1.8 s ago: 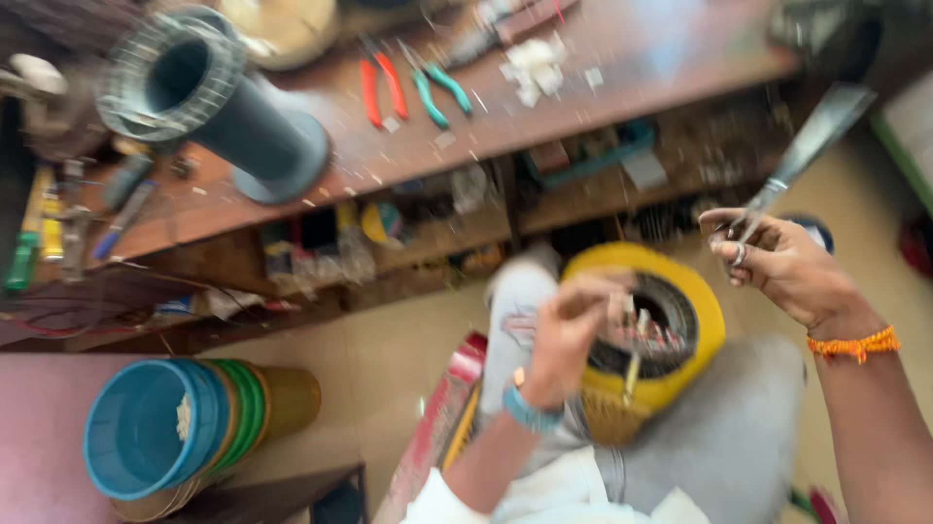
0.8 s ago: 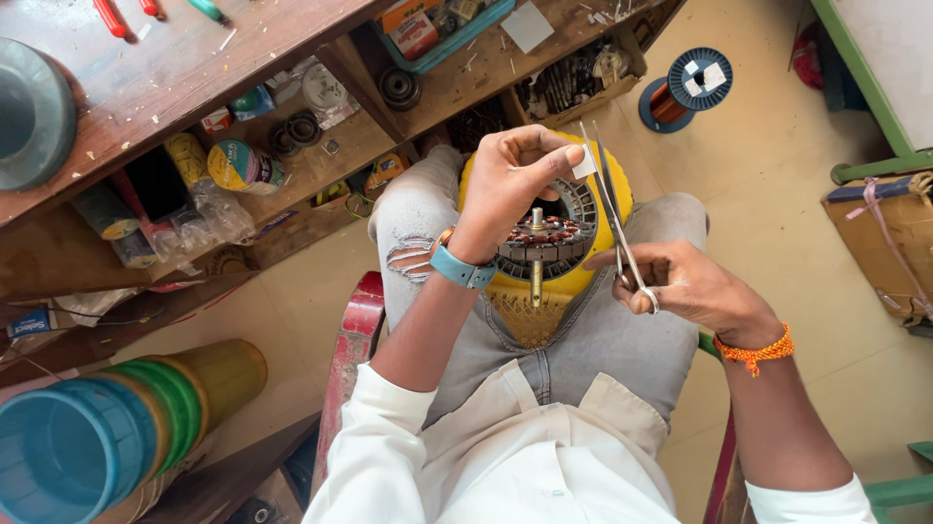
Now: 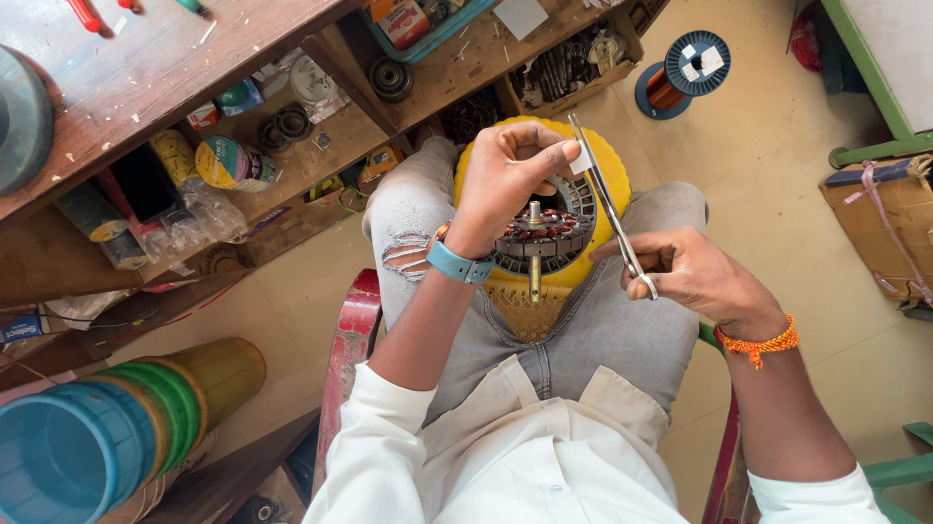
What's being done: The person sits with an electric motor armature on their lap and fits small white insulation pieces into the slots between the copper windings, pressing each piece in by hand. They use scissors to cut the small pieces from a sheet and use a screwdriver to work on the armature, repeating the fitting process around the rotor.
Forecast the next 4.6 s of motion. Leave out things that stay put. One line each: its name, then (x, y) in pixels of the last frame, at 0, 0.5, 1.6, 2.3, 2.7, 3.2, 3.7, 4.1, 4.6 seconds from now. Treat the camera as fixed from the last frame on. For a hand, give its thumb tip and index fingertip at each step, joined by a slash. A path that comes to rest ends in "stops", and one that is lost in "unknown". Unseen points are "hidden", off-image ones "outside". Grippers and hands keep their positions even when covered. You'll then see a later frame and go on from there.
metal scissors: (612, 213) (640, 200) (684, 243) (753, 186) (595, 227) (600, 225) (595, 212) (631, 183) (585, 216)
small white insulation piece: (579, 157) (558, 133) hidden (621, 206) (574, 176) (574, 171) (562, 167) (566, 141) (561, 154)
left hand: (572, 148)/(572, 150) (554, 123)/(565, 121) (647, 227)/(643, 216) (618, 215)/(626, 193) (564, 167)/(568, 169) (565, 163)/(571, 158) (552, 153)/(557, 160) (549, 147)/(541, 151) (548, 151)/(553, 138)
right hand: (622, 294)/(599, 262) (642, 267)/(615, 257) (631, 220)/(665, 195) (634, 233)/(644, 210) (605, 314)/(574, 269) (608, 312)/(584, 270) (614, 298)/(596, 275) (607, 270)/(592, 232) (596, 292)/(579, 258)

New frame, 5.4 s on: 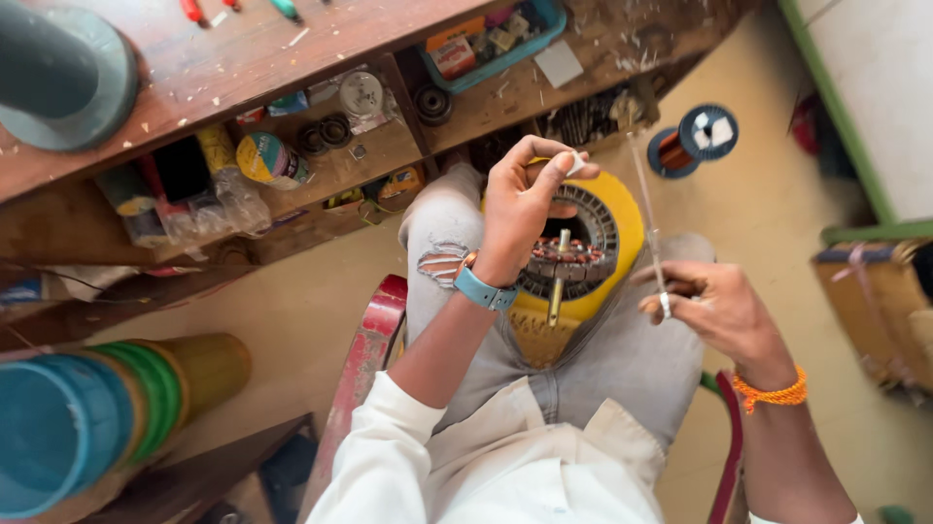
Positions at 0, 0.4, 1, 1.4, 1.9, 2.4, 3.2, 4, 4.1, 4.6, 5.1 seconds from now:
metal scissors: (652, 233) outside hidden hidden hidden hidden hidden outside stops
small white insulation piece: (574, 163) (578, 161) (621, 234) (597, 353) (605, 355) (606, 358) (624, 337) (645, 314) (644, 316) (638, 332) hidden
left hand: (569, 154)/(578, 154) (570, 160)/(568, 158) (601, 241)/(593, 236) (590, 356)/(589, 349) (594, 357)/(595, 355) (599, 358)/(598, 353) (620, 346)/(619, 332) (632, 333)/(636, 327) (629, 337)/(638, 325) (649, 348)/(634, 339) (624, 331)/(621, 328)
right hand: (653, 301)/(644, 280) (708, 18)/outside (617, 243)/(631, 221) (601, 356)/(607, 347) (611, 360)/(623, 354) (613, 356)/(621, 352) (635, 335)/(634, 333) (638, 316)/(651, 314) (637, 318)/(651, 314) (630, 326)/(640, 320) (615, 326)/(623, 315)

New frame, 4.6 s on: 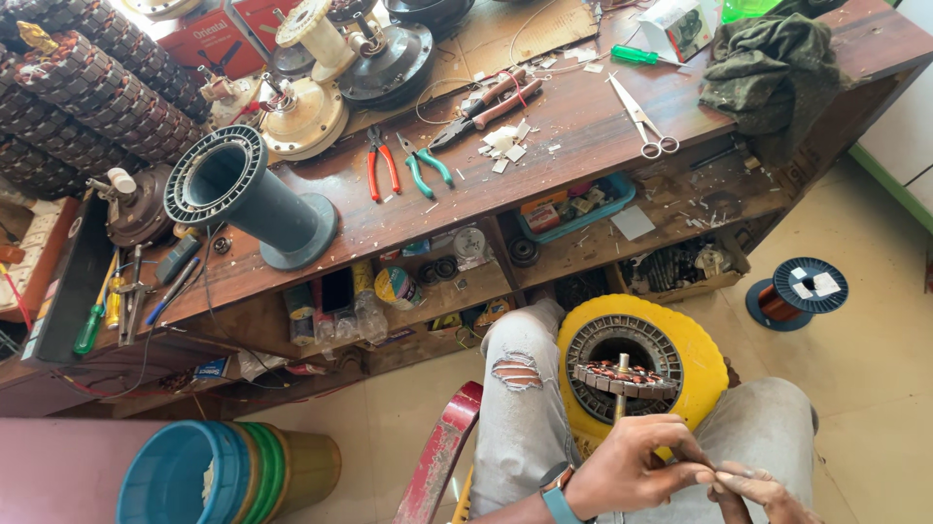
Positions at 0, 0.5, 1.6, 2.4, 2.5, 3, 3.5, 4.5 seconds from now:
small white insulation piece: (717, 477) hidden hidden hidden hidden (699, 459) (725, 455) (642, 373)
motor armature with copper windings: (622, 380) (622, 380) (622, 380) (622, 380) (622, 380) (622, 380) (628, 369) (619, 350)
left hand: (713, 482)/(698, 470) (693, 467)/(691, 464) (681, 460)/(679, 443) (670, 496)/(679, 470) (666, 486)/(656, 468) (666, 473)/(680, 448) (634, 388)/(662, 339) (625, 368)/(633, 310)
right hand: (721, 479)/(730, 472) (704, 478)/(710, 464) (695, 458)/(697, 446) (675, 457)/(661, 447) (669, 458)/(655, 450) (708, 456)/(696, 444) (731, 460)/(737, 447) (644, 372)/(656, 373)

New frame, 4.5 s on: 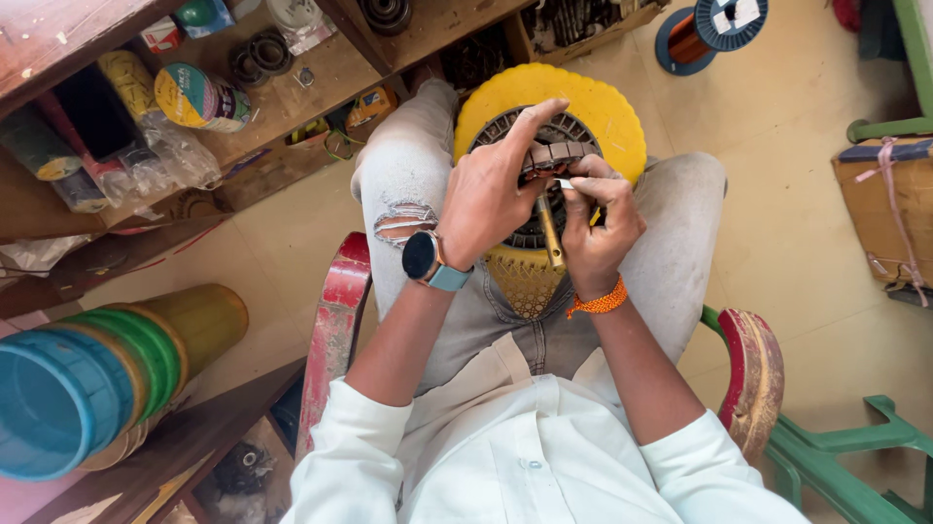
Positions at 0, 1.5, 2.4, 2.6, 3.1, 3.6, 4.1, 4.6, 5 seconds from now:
small white insulation piece: (566, 183) (579, 170) (566, 184) hidden hidden hidden hidden hidden hidden
motor armature with copper windings: (539, 163) (547, 169) (550, 174) (550, 174) (550, 161) (544, 208) stops
left hand: (545, 181)/(558, 100) (568, 190)/(578, 143) (556, 192)/(559, 166) (556, 190)/(559, 162) (554, 179)/(553, 158) (543, 247)/(560, 184) (531, 237)/(529, 191) (530, 243)/(530, 196) (528, 249)/(531, 201)
right hand: (568, 181)/(582, 181) (590, 176)/(598, 164) (583, 192)/(582, 182) (582, 193)/(577, 185) (588, 183)/(570, 170) (560, 225)/(604, 208) (554, 228)/(561, 190) (555, 231)/(564, 199) (560, 227)/(565, 206)

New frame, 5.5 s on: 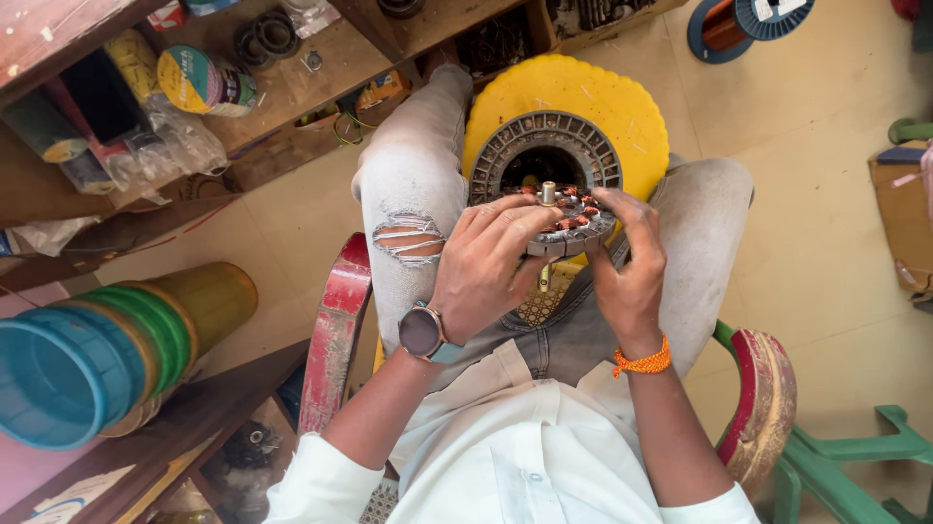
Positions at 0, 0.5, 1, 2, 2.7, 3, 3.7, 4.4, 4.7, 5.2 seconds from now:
motor armature with copper windings: (551, 223) (553, 226) (547, 222) (549, 224) (545, 224) (550, 228) (546, 221) (568, 205) (576, 208) (570, 212)
left hand: (538, 257)/(554, 210) (535, 260)/(541, 217) (522, 258)/(548, 228) (534, 253)/(543, 219) (511, 261)/(546, 230) (530, 265)/(556, 217) (534, 247)/(553, 216) (544, 221)/(565, 195) (565, 239)/(578, 198) (553, 262)/(578, 205)
right hand: (585, 234)/(601, 195) (601, 241)/(598, 198) (585, 230)/(590, 194) (579, 233)/(595, 200) (572, 235)/(592, 204) (573, 238)/(595, 211) (572, 234)/(594, 200) (650, 210)/(643, 191) outside unknown

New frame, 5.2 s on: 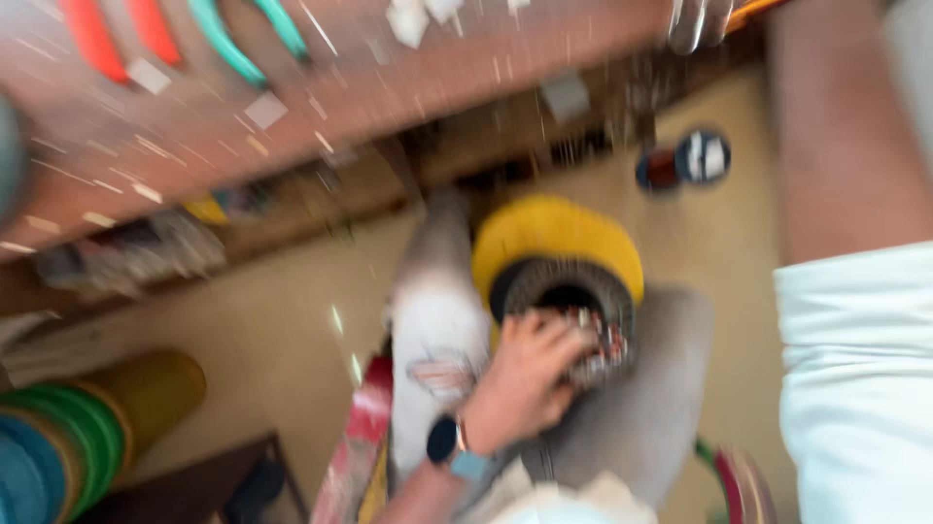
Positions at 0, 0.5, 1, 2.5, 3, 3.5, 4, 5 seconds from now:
motor armature with copper windings: (580, 346) (583, 345) (580, 343) (578, 317) (580, 311) (575, 317) (575, 317) (578, 309)
green-handled screwdriver: (733, 107) (751, 390) (693, 397) (707, 357) (699, 343) (711, 349) (685, 342) (694, 343)
left hand: (564, 390)/(591, 343) (564, 385)/(594, 332) (565, 388)/(596, 335) (576, 331)/(590, 310) (559, 329)/(579, 292) (575, 338)/(596, 299) (578, 331)/(600, 291) (584, 327)/(607, 291)

